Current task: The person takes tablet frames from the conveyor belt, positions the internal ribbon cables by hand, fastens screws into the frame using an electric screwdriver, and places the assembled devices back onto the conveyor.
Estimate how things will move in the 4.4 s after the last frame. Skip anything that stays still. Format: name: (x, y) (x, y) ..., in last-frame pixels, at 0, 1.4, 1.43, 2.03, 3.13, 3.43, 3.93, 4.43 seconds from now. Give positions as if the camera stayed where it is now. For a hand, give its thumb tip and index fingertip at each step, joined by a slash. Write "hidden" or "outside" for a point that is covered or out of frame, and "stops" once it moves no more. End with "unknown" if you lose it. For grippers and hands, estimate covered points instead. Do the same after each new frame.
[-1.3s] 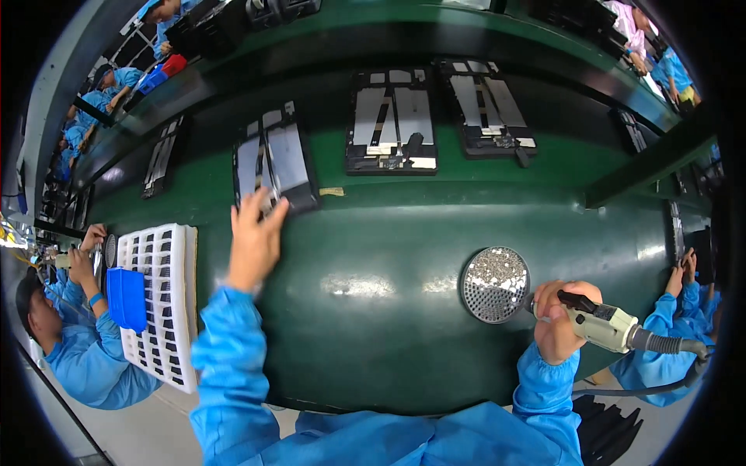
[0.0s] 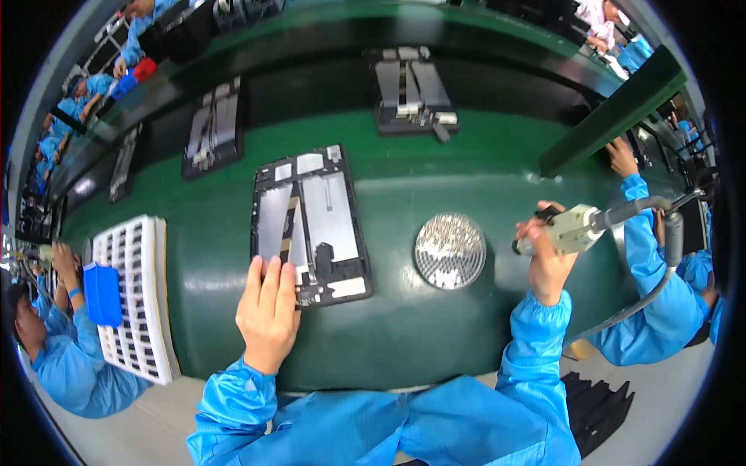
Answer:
electric screwdriver: (571, 230) (500, 262) (500, 262) (494, 264) (455, 284) (447, 284) (436, 284) (504, 261)
black tablet frame with ribbon cables: (309, 227) (325, 242) (326, 243) (326, 243) (335, 238) (334, 236) (335, 235) (352, 239)
left hand: (282, 287)/(290, 258) (368, 326)/(369, 306) (368, 326)/(369, 307) (370, 324)/(372, 301) (379, 315)/(390, 300) (375, 312)/(389, 300) (375, 312)/(389, 297) (388, 324)/(407, 312)
right hand: (531, 229)/(543, 202) (462, 274)/(467, 241) (461, 274)/(467, 241) (456, 274)/(463, 239) (424, 301)/(431, 260) (417, 299)/(425, 262) (411, 296)/(417, 263) (471, 274)/(477, 238)

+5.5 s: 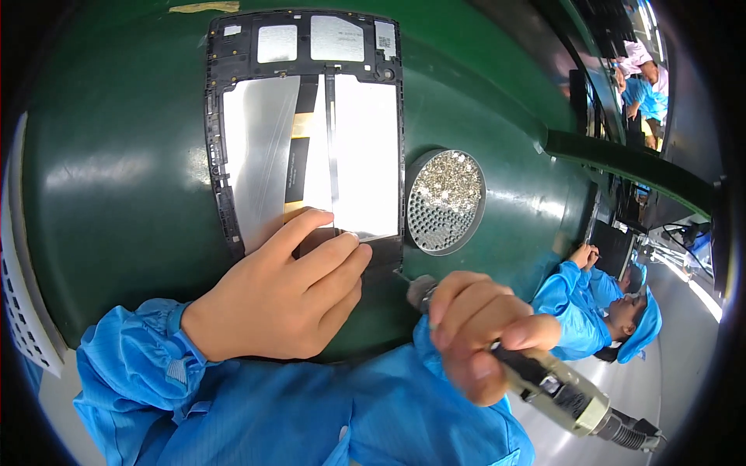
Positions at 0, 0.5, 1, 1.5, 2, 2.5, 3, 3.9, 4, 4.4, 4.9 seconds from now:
electric screwdriver: (551, 386) (517, 401) (513, 404) (585, 337) (582, 330) (580, 319) (570, 294) (562, 283) (563, 280) (572, 289) (571, 300)
black tablet frame with ribbon cables: (308, 137) (307, 139) (305, 142) (319, 143) (333, 155) (335, 155) hidden hidden hidden hidden hidden
black tablet frame with ribbon cables: hidden hidden hidden hidden hidden hidden hidden (100, 36) (100, 112) (285, 147) (298, 167)
left hand: (339, 296)/(349, 282) (347, 293)/(349, 283) (350, 292)/(353, 276) (335, 290)/(347, 277) (340, 289)/(342, 279) (320, 285)/(342, 270) outside (45, 197)/(32, 138) (79, 266)/(59, 220) (235, 273)/(247, 242) (308, 300)/(327, 283)
right hand: (466, 363)/(523, 335) (412, 370)/(460, 349) (419, 363)/(462, 347) (534, 307)/(568, 272) (531, 300)/(563, 270) (534, 290)/(564, 261) (527, 263)/(554, 246) (527, 255)/(552, 241) (529, 254)/(553, 239) (530, 264)/(556, 244) (534, 270)/(559, 250)

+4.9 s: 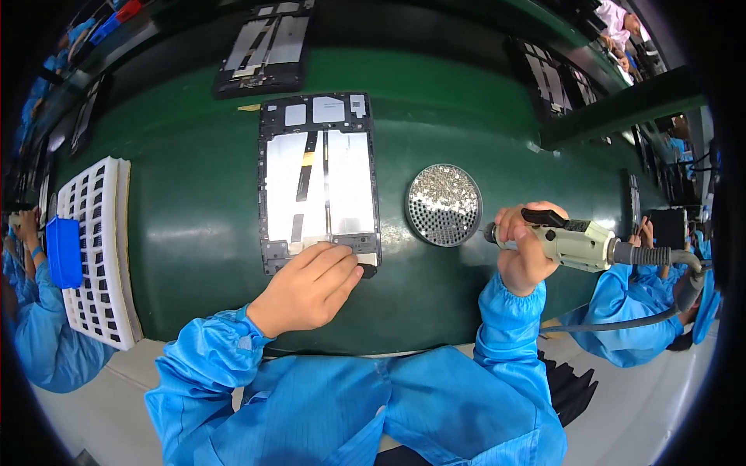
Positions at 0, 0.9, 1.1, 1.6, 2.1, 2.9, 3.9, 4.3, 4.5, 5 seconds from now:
electric screwdriver: (571, 245) (558, 253) (535, 238) (523, 227) (520, 232) (474, 230) (524, 224) (514, 225) (515, 229) (520, 238)
black tablet frame with ribbon cables: (318, 184) (326, 167) (326, 163) (323, 163) (321, 162) (318, 163) (320, 163) (320, 162) (320, 162) (331, 165)
left hand: (344, 286)/(355, 270) (351, 264)/(370, 250) (358, 264)/(373, 249) unknown
right hand: (521, 229)/(536, 203) (496, 246)/(516, 209) (473, 241)/(488, 203) (466, 235)/(479, 199) (461, 235)/(479, 204) (425, 251)/(438, 206) (475, 234)/(489, 191) (457, 232)/(479, 196) (458, 233)/(480, 199) (469, 258)/(489, 207)

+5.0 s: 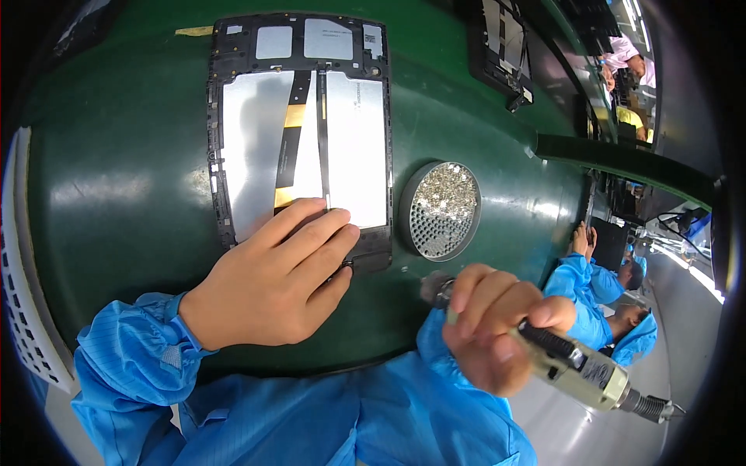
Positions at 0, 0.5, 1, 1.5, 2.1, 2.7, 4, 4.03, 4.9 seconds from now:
electric screwdriver: (571, 365) (524, 385) (536, 365) (580, 312) (569, 288) (560, 262) (576, 270) stops
black tablet frame with ribbon cables: (302, 142) (283, 143) (291, 145) (279, 152) outside outside stops
black tablet frame with ribbon cables: (504, 44) (504, 44) (504, 44) (504, 44) (504, 44) outside (332, 213) (329, 205) (319, 200)
left hand: (334, 279)/(340, 268) (339, 282)/(341, 272) (347, 283)/(353, 265) (309, 278)/(307, 264) (268, 78)/(269, 63) (419, 20)/(439, 4) (307, 301)/(326, 280) (305, 302)/(325, 281) (320, 295)/(325, 282)
right hand: (502, 350)/(548, 307) (426, 348)/(468, 318) (434, 342)/(483, 315) (532, 282)/(564, 252) (530, 260)/(557, 242) (530, 237)/(551, 225) (545, 252)/(564, 211) stops

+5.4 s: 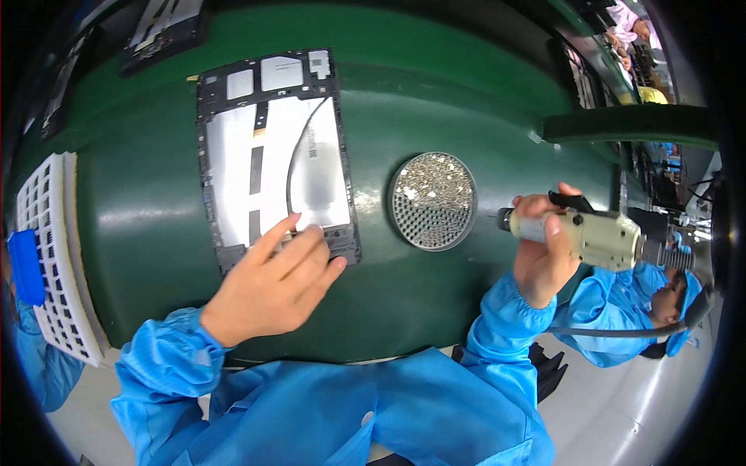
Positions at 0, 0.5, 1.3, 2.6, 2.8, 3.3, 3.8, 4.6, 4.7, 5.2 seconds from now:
electric screwdriver: (597, 238) (551, 279) (540, 277) (489, 346) (480, 355) (541, 301) (530, 295) (497, 383) (463, 380) (449, 355)
left hand: (315, 283)/(330, 265) (330, 277)/(350, 260) (344, 294)/(360, 275) (354, 292)/(346, 271) (346, 296)/(352, 275) (337, 296)/(356, 275) (338, 298)/(358, 276) (329, 296)/(331, 280) (329, 297)/(332, 281) (336, 296)/(343, 275)
right hand: (554, 222)/(565, 182) (478, 270)/(499, 227) (469, 272)/(488, 228) (408, 323)/(434, 288) (401, 325)/(426, 294) (471, 283)/(497, 240) (460, 279)/(482, 236) (427, 351)/(463, 315) (392, 349)/(421, 315) (378, 326)/(402, 291)

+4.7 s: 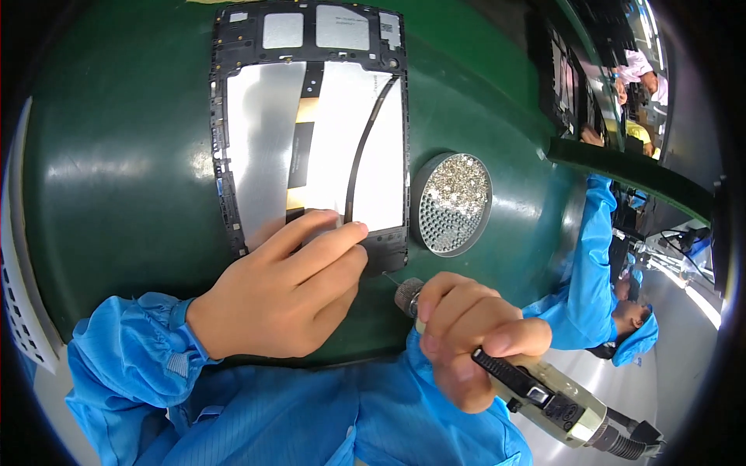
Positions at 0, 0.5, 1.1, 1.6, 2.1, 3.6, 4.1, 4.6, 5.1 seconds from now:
electric screwdriver: (542, 396) (540, 378) (565, 365) (590, 319) (586, 288) (568, 298) (568, 298) (607, 310) (557, 235)
black tablet frame with ribbon cables: (311, 134) (314, 128) (300, 134) (338, 162) (415, 150) hidden hidden hidden hidden
left hand: (341, 294)/(347, 276) (349, 293)/(359, 270) (344, 294)/(355, 265) (333, 288)/(340, 278) (287, 261)/(321, 238) unknown
right hand: (457, 368)/(505, 340) (446, 347)/(489, 317) (482, 335)/(532, 305) (545, 285)/(577, 260) (555, 258)/(582, 238) (508, 273)/(536, 242) (506, 270)/(535, 242) (582, 277)/(606, 254) (530, 218)/(559, 204)

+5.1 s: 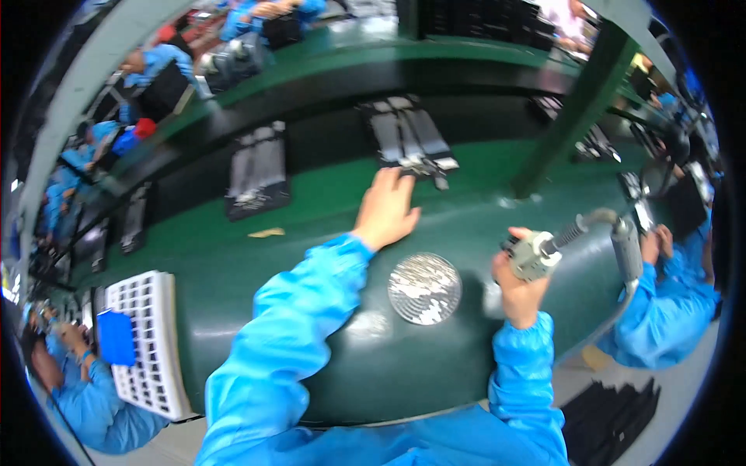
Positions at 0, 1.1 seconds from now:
electric screwdriver: (534, 255) (558, 248)
black tablet frame with ribbon cables: (408, 137) (321, 291)
left hand: (415, 209)/(409, 180) (321, 351)/(327, 329)
right hand: (497, 262)/(513, 233) (515, 250)/(527, 227)

